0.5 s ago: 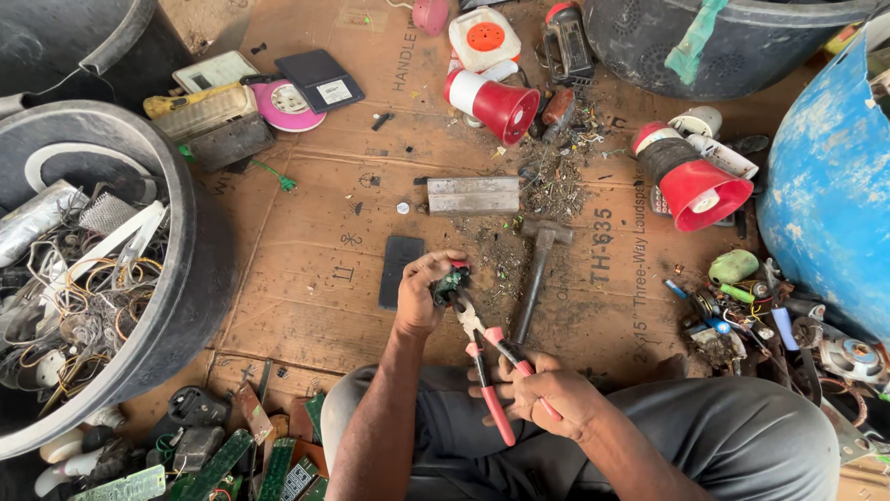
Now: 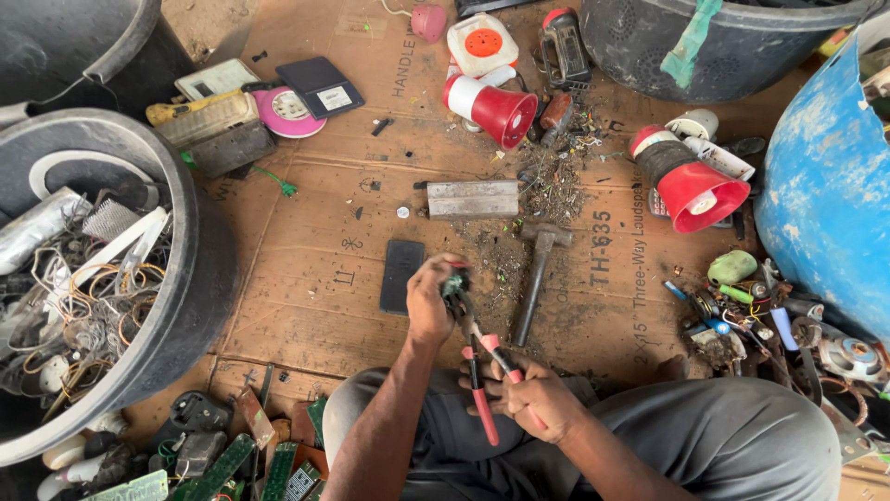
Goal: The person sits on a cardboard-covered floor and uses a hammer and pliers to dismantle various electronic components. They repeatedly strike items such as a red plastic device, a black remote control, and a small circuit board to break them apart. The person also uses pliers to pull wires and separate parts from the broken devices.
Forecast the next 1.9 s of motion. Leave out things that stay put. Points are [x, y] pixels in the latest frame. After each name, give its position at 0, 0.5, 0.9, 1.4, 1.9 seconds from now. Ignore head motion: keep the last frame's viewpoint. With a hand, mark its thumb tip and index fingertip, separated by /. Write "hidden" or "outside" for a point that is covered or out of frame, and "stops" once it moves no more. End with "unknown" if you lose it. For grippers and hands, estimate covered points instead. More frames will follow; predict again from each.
pliers with red and black handles: [483, 356] [490, 357] [477, 355] [483, 335] [479, 334]
small red and black plastic device: [453, 283] [458, 286] [443, 276] [444, 290] [414, 274]
small green circuit board: [452, 287] [455, 293] [446, 285] [453, 273] [428, 276]
left hand: [443, 267]/[458, 261] [447, 268]/[463, 265] [428, 263]/[442, 256] [425, 267]/[437, 259] [395, 251]/[415, 247]
right hand: [509, 397]/[478, 349] [523, 393]/[507, 371] [494, 396]/[473, 363] [492, 381]/[485, 343] [499, 375]/[485, 354]

